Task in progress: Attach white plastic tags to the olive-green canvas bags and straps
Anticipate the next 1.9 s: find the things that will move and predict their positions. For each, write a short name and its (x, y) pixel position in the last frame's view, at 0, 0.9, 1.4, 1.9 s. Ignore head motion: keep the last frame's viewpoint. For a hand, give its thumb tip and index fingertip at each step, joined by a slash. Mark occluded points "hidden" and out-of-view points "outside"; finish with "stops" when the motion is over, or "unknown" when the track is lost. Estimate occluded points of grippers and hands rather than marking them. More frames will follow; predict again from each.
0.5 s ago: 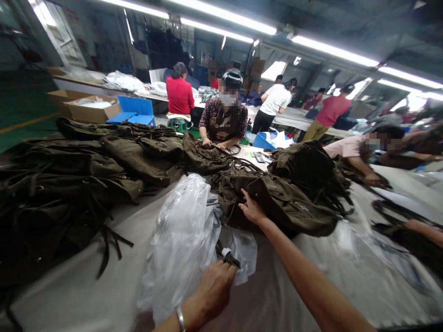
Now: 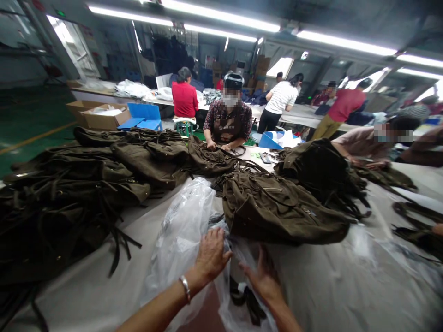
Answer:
translucent white plastic bag: (208, 272) (229, 296) (218, 282) (217, 216)
left hand: (231, 252)/(231, 241) (197, 244)/(196, 240) (193, 241)/(198, 232) (186, 166)/(185, 161)
right hand: (244, 259)/(253, 242) (262, 254)/(252, 253) (260, 241)/(252, 244) (253, 205)/(248, 192)

